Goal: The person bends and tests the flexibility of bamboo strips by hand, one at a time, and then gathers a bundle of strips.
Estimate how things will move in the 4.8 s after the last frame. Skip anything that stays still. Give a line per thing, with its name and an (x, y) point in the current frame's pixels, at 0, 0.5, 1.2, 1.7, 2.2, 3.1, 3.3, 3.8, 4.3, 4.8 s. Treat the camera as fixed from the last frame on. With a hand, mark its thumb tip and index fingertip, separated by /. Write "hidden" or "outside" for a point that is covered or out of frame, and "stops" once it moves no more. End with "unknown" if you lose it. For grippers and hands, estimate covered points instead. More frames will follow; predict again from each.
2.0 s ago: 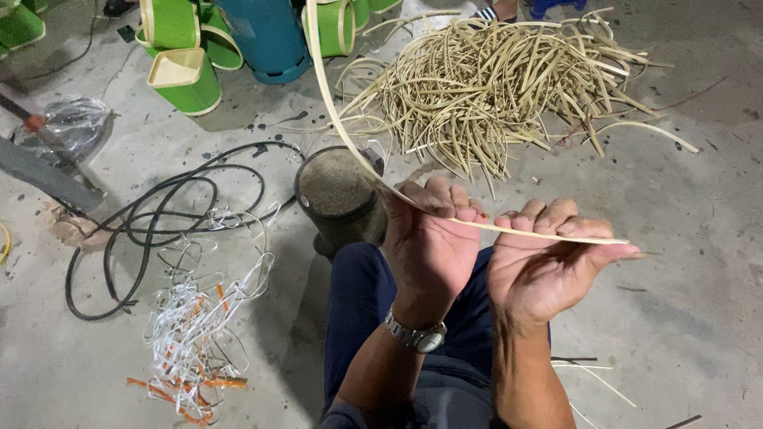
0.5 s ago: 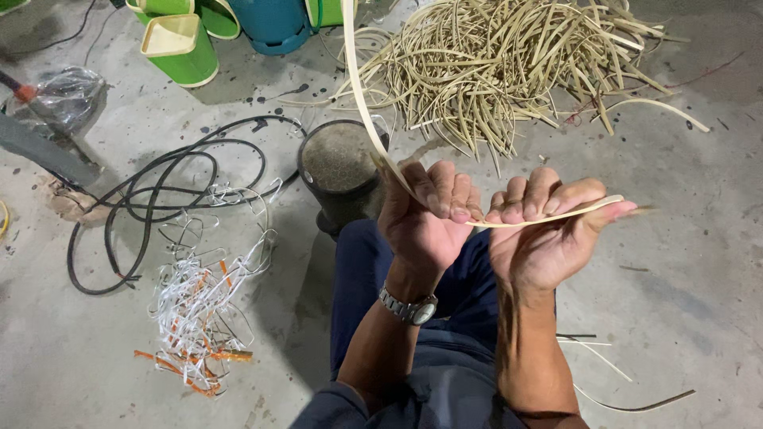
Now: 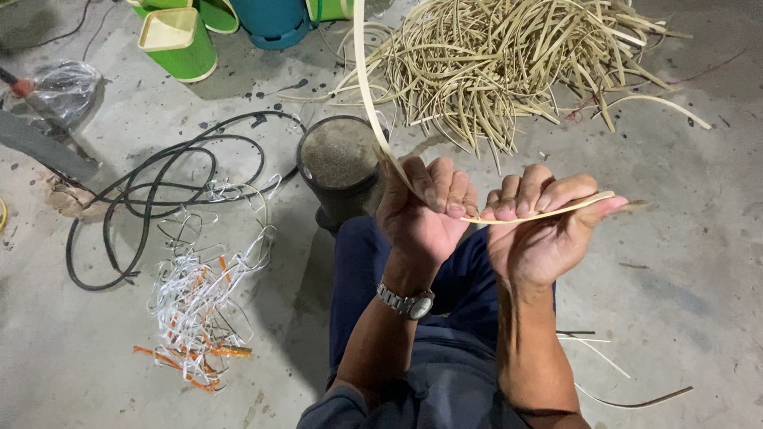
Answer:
pale curved bamboo strip: (391, 157) (392, 158) (381, 145) (363, 146) (343, 161) (363, 163) (354, 167) (359, 157) (366, 158) (366, 163)
left hand: (383, 164)/(423, 198) (383, 162)/(422, 198) (382, 144)/(415, 154) (368, 150)/(397, 150) (338, 168)/(370, 179) (370, 163)/(394, 171) (359, 169)/(388, 179) (360, 164)/(385, 168) (362, 161)/(393, 171) (377, 171)/(406, 154)
right hand: (622, 202)/(544, 209) (618, 198)/(542, 207) (582, 197)/(531, 186) (577, 178)/(511, 175) (553, 204)/(486, 222) (587, 203)/(492, 213) (585, 204)/(489, 218) (569, 212)/(485, 246) (563, 212)/(484, 250) (593, 169)/(534, 193)

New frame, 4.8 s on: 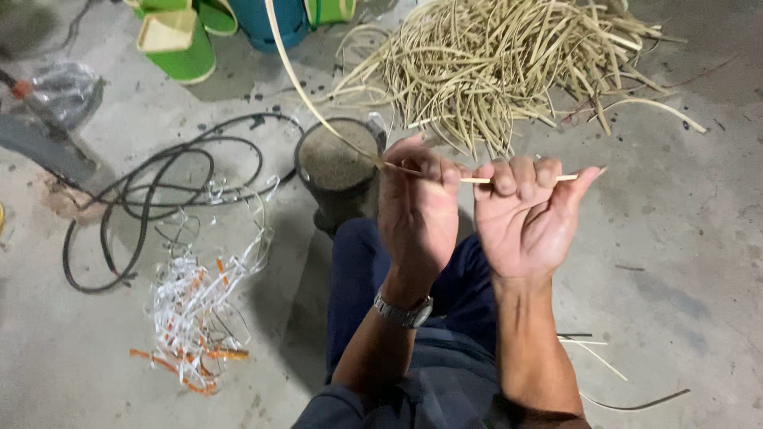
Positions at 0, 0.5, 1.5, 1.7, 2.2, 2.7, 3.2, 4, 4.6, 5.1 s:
pale curved bamboo strip: (372, 158) (388, 148) (396, 156) (402, 155) (410, 154) stops
left hand: (383, 167)/(414, 149) (388, 155)/(417, 130) (396, 170)/(442, 191) (398, 163)/(437, 193) (405, 160)/(440, 192) (408, 163)/(442, 192) (409, 163)/(440, 193) (409, 164)/(443, 194) stops
right hand: (601, 169)/(542, 191) (569, 171)/(536, 161) (619, 212)/(556, 218) (617, 216)/(550, 224) (606, 221)/(544, 232) (598, 217)/(540, 230) stops

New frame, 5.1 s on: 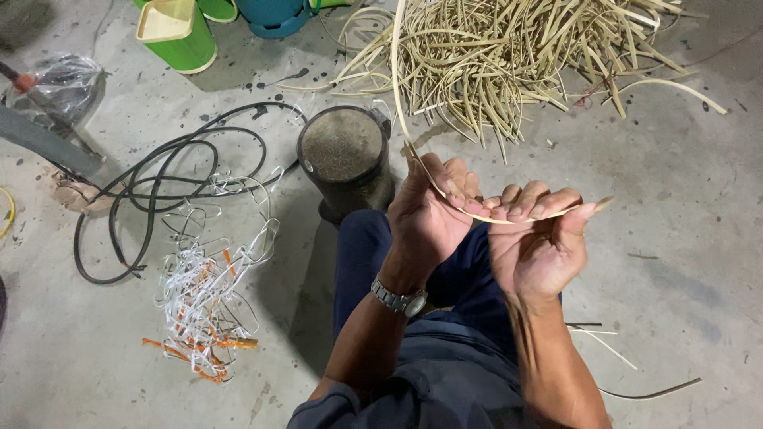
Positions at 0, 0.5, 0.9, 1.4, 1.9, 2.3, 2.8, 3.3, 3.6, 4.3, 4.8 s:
pale curved bamboo strip: (409, 145) (380, 132) (454, 150) (452, 185) (401, 176) (370, 170) (388, 170) (394, 162) (399, 159) (386, 163) (387, 156)
left hand: (408, 159)/(441, 191) (378, 149)/(404, 163) (395, 205)/(401, 229) (379, 212)/(374, 194) (411, 181)/(441, 169) (377, 185)/(432, 191) (384, 183)/(437, 206) (390, 178)/(437, 206) (393, 171)/(436, 204) (385, 170)/(424, 186) (378, 159)/(409, 190)
right hand: (596, 205)/(538, 222) (543, 210)/(505, 197) (676, 132)/(598, 120) (651, 131)/(631, 139) (580, 190)/(561, 187) (621, 216)/(561, 212) (627, 229)/(564, 226) (618, 223)/(557, 228) (615, 219)/(552, 226) (607, 229)/(546, 214) (601, 234)/(540, 230)

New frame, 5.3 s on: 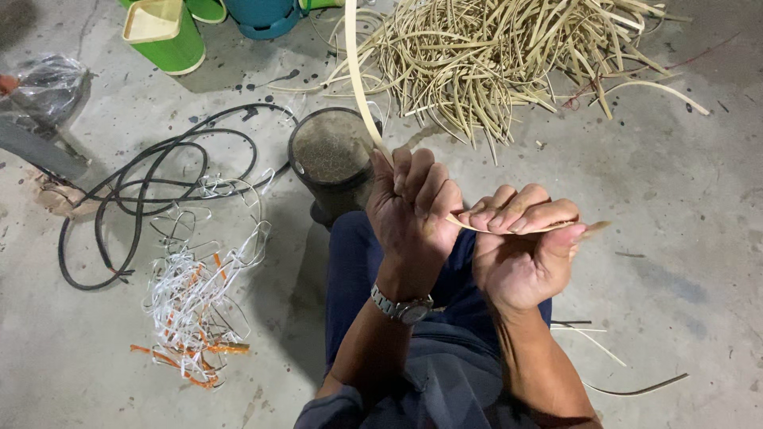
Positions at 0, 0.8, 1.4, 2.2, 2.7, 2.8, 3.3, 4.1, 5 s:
left hand: (371, 146)/(397, 186) (386, 176)/(436, 197) (380, 170)/(425, 209) (380, 160)/(418, 208) (386, 159)/(420, 209) (386, 159)/(419, 209) (389, 155)/(419, 202) (440, 232)/(466, 248) (426, 258)/(425, 263)
right hand: (584, 232)/(522, 231) (613, 208)/(556, 213) (585, 196)/(532, 216) (567, 198)/(520, 219) (565, 196)/(520, 217) (564, 196)/(520, 217) (564, 198)/(519, 215) (754, 132)/(731, 125) (542, 278)/(551, 291)

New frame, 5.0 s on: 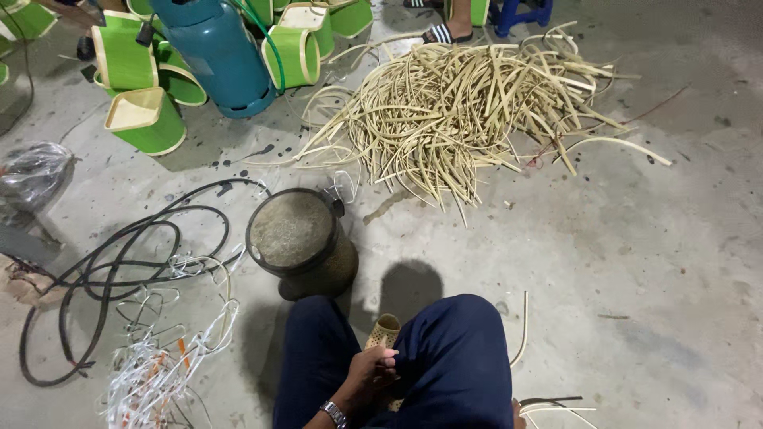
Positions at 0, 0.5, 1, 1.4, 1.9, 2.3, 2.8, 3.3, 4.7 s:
pale curved bamboo strip: hidden hidden (546, 397) (538, 407) (387, 300) (274, 341) (279, 280) (223, 309) (287, 298)
left hand: (390, 349)/(390, 354) (387, 346)/(396, 355) (390, 348)/(397, 353) (382, 340)/(392, 346) (390, 335)/(419, 315) (380, 344)/(379, 341) (372, 355)/(366, 316) (263, 338)/(308, 343) (287, 318)/(339, 373)
right hand: (513, 365)/(525, 378) (508, 358)/(519, 373) (526, 384)/(537, 404) (562, 385)/(566, 406) (415, 365)/(413, 353) (452, 340)/(450, 290) (493, 312)/(485, 309) (521, 361)/(474, 343) (554, 388)/(474, 385)

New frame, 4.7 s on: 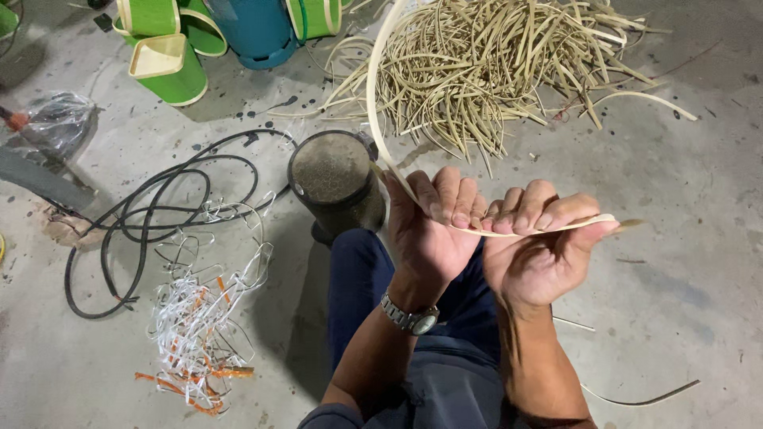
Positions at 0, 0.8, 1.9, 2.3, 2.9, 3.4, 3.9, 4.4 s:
pale curved bamboo strip: (385, 156) (366, 150) (354, 152) (352, 151) (362, 151) (375, 155) (379, 157) (391, 156)
left hand: (382, 176)/(430, 216) (365, 162)/(395, 202) (353, 164)/(383, 203) (352, 165)/(380, 202) (360, 163)/(388, 200) (380, 172)/(422, 202) (373, 171)/(414, 211) (378, 163)/(409, 205)
right hand: (615, 227)/(544, 230) (568, 232)/(518, 224) (551, 234)/(483, 240) (540, 234)/(478, 246) (545, 233)/(484, 247) (594, 219)/(528, 229) (577, 218)/(512, 237) (556, 218)/(500, 239)

